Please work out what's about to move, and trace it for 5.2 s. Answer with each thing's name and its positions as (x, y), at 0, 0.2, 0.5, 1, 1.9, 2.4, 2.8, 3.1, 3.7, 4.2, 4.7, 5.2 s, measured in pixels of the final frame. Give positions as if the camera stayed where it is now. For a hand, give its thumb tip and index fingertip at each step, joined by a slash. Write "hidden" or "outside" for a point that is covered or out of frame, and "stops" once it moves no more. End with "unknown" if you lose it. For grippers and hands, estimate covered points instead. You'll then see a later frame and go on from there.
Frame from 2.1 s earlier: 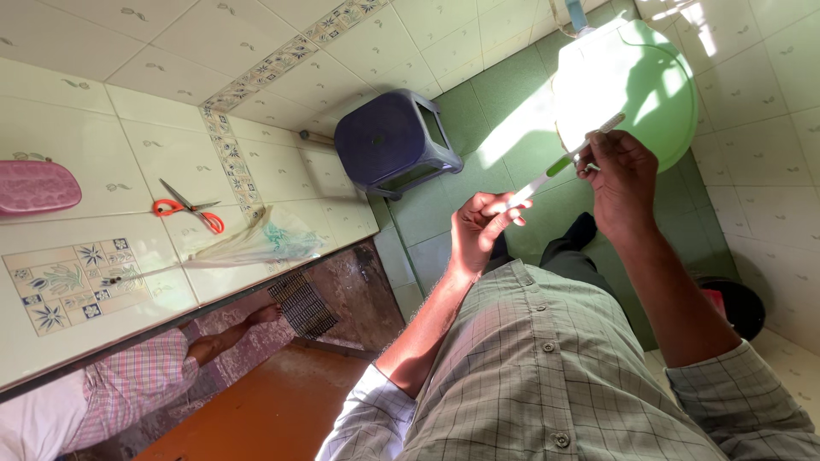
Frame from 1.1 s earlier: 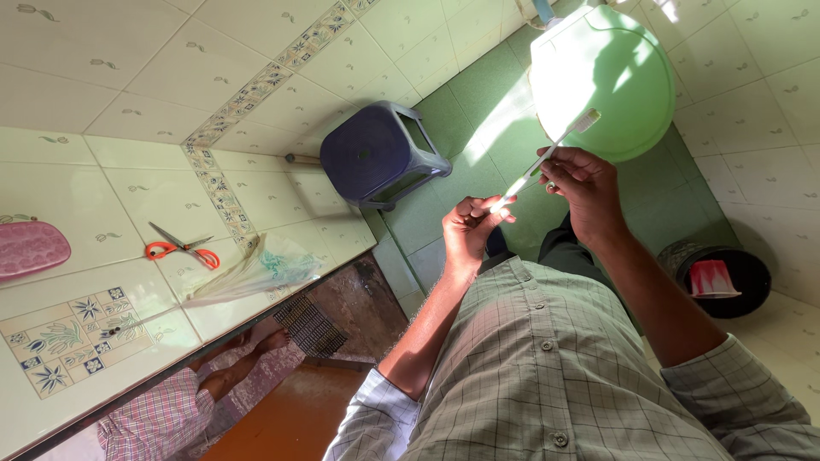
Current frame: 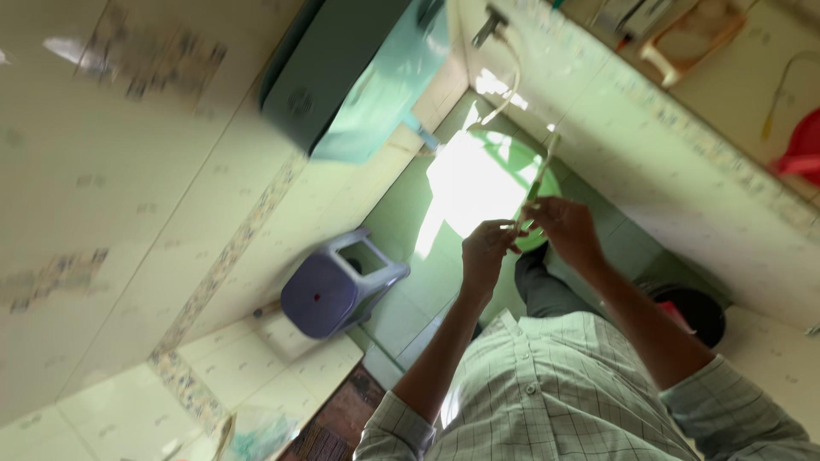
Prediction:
white and green toothbrush: (536, 187) (541, 110) (539, 79) (568, 48) (594, 7) stops
white and teal toothbrush: hidden outside outside outside (517, 136) (436, 209) (389, 250) (355, 286) (338, 309) (388, 264) (483, 186) (532, 99)
left hand: (512, 231)/(514, 224) (524, 161)/(523, 150) (520, 132)/(520, 123) (547, 86)/(547, 84) (496, 165)/(515, 172) (439, 232)/(456, 230) (397, 268)/(413, 260) (367, 298)/(386, 286) (358, 322)/(355, 307) (401, 284)/(396, 267) (474, 214)/(474, 196) (523, 146)/(519, 120)
right hand: (529, 209)/(528, 204) (568, 102)/(582, 78) (591, 55)/(597, 32) outside (558, 109)/(547, 109) (469, 168)/(460, 167) (418, 212)/(408, 203) (371, 259)/(364, 244) (349, 241)/(356, 268) (408, 225)/(405, 221) (501, 165)/(502, 162) (593, 101)/(604, 77)

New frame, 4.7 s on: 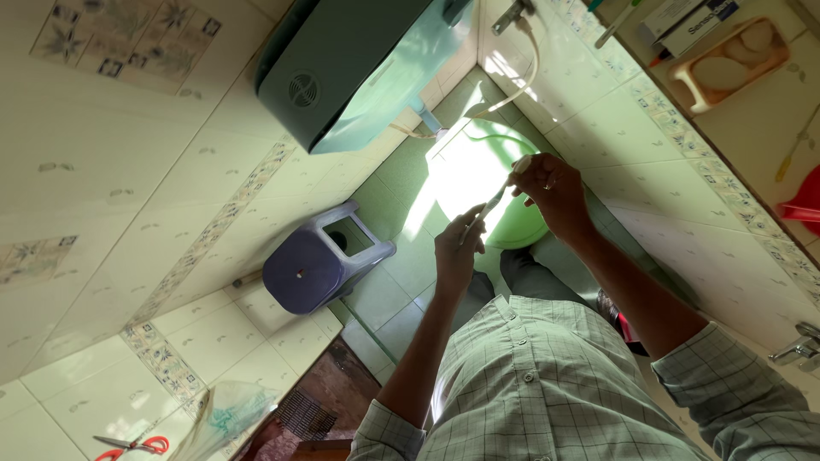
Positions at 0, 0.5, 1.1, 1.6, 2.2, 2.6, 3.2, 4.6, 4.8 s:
white and teal toothbrush: (495, 201) (554, 112) (633, 22) (644, 11) (656, 8) stops
orange and black toothbrush: (656, 60) (656, 60) (657, 62) (657, 63) (654, 67) (702, 37) (661, 100) (653, 59) (658, 58)
Sensodent toothpaste box: (702, 23) (702, 23) (702, 23) (702, 23) (702, 23) (702, 23) (710, 28) (717, 20) (719, 16)
left hand: (479, 224)/(481, 204) (538, 154)/(538, 125) (625, 37)/(625, 21) (631, 31)/(633, 13) (631, 43)/(632, 25) (645, 61)/(659, 27) (685, 69)/(677, 24) (651, 65)/(634, 67) (662, 74)/(651, 67)
right hand: (514, 177)/(515, 172) (618, 113)/(634, 89) (651, 86)/(660, 61) (659, 91)/(659, 67) (655, 91)/(655, 71) (694, 59)/(703, 46) (645, 157)/(651, 141) (685, 61)/(687, 48) (668, 65)/(673, 42)

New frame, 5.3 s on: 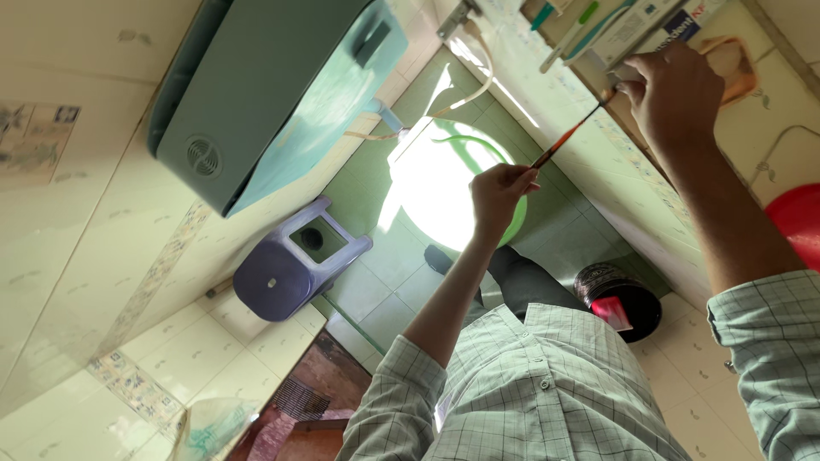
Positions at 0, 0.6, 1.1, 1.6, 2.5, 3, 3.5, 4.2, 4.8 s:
orange and black toothbrush: (566, 136) (423, 241) (312, 328) (301, 346) (308, 347) (310, 349) (318, 340) (339, 314) (342, 318)
left hand: (531, 171)/(528, 171) (407, 278)/(410, 277) (329, 360)/(326, 356) (321, 371)/(319, 364) (322, 374)/(324, 361) (331, 373)/(326, 364) (337, 362)/(333, 355) (341, 346)/(347, 334) (346, 344)/(342, 332)
right hand: (624, 90)/(636, 68) (441, 198)/(434, 179) (295, 293)/(284, 290) (278, 316)/(265, 317) (286, 319)/(282, 313) (287, 321)/(280, 318) (295, 316)/(291, 305) (337, 296)/(325, 272) (342, 285)/(334, 281)

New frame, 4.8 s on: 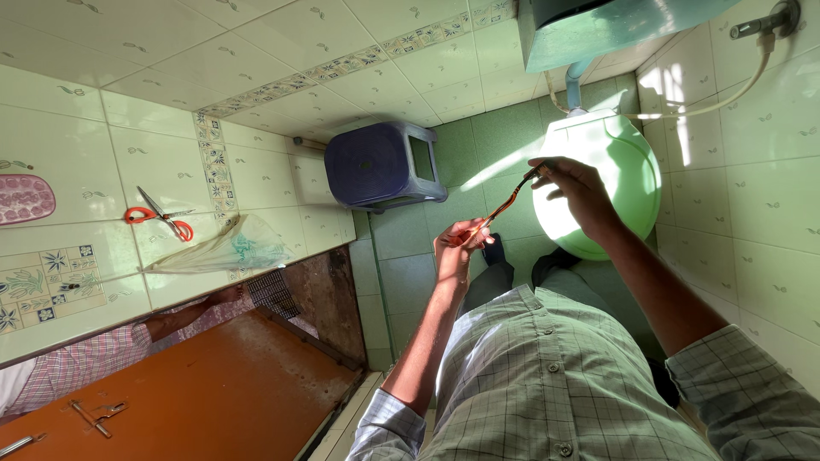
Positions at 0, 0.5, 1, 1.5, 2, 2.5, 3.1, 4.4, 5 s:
orange and black toothbrush: (507, 202) (507, 202) (476, 230) (470, 236) (463, 233) (465, 235) (469, 241) (514, 303) (417, 318)
left hand: (488, 230)/(483, 220) (486, 234)/(490, 227) (449, 239)/(459, 240) (443, 210)/(441, 201) (436, 214)/(428, 197) (424, 207)/(431, 197) (426, 213)/(440, 207) (483, 303)/(481, 292) (389, 314)/(386, 313)
right hand: (548, 168)/(533, 163) (535, 181)/(526, 171) (472, 216)/(460, 216) (461, 225)/(450, 228) (455, 225)/(445, 230) (457, 226)/(448, 230) (465, 236)/(456, 237) (513, 314)/(514, 304) (422, 325)/(425, 315)

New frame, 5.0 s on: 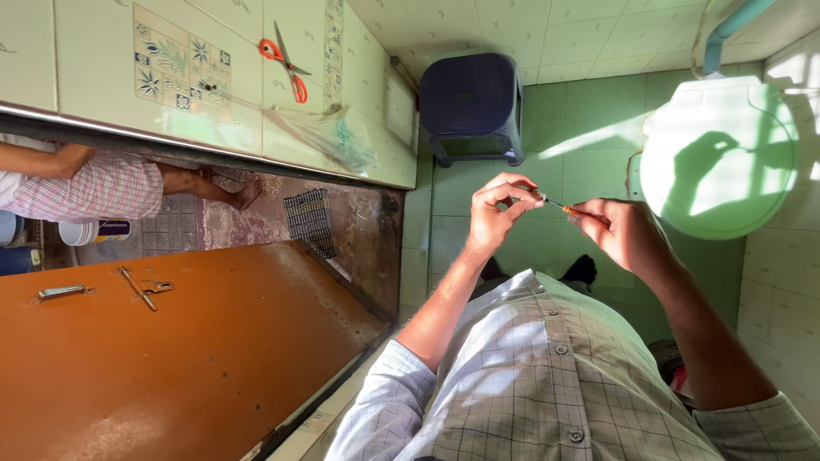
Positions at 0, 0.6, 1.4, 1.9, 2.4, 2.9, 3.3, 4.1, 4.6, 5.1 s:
orange and black toothbrush: (571, 211) (590, 219) (807, 248) outside outside outside outside outside hidden hidden
left hand: (538, 202)/(537, 198) (568, 181)/(576, 184) (815, 211)/(813, 200) outside outside outside outside outside unknown
right hand: (575, 220)/(575, 213) (592, 228)/(594, 225) (800, 246)/(791, 246) outside outside outside outside outside unknown

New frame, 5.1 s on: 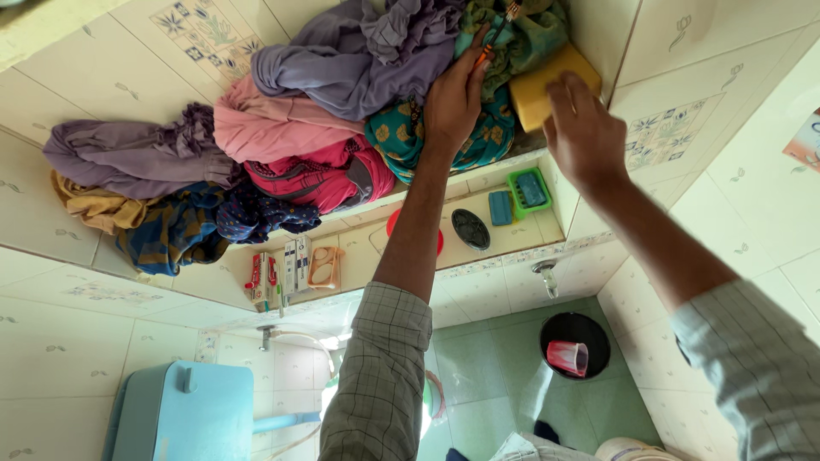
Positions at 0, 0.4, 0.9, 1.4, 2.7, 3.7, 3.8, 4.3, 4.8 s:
orange and black toothbrush: (487, 54) (494, 55) (503, 91) (520, 131) (473, 206) (446, 292) (460, 323) outside outside
yellow sponge: (553, 87) (558, 105) (564, 115) (574, 118) (519, 267) (460, 370) (461, 396) outside outside
crumpled green cloth: (519, 38) (526, 38) (524, 72) (524, 72) (524, 72) (524, 72) hidden hidden hidden
left hand: (480, 67)/(482, 45) (490, 67)/(489, 35) (500, 99)/(496, 68) (523, 137)/(535, 139) (492, 270)/(488, 234) (442, 381)/(449, 344) (437, 411)/(449, 371) outside outside
right hand: (558, 112)/(555, 87) (569, 146)/(562, 115) (573, 150)/(567, 125) (589, 150)/(585, 121) (551, 297)/(544, 287) (530, 347)/(508, 352) (516, 387)/(507, 375) outside outside

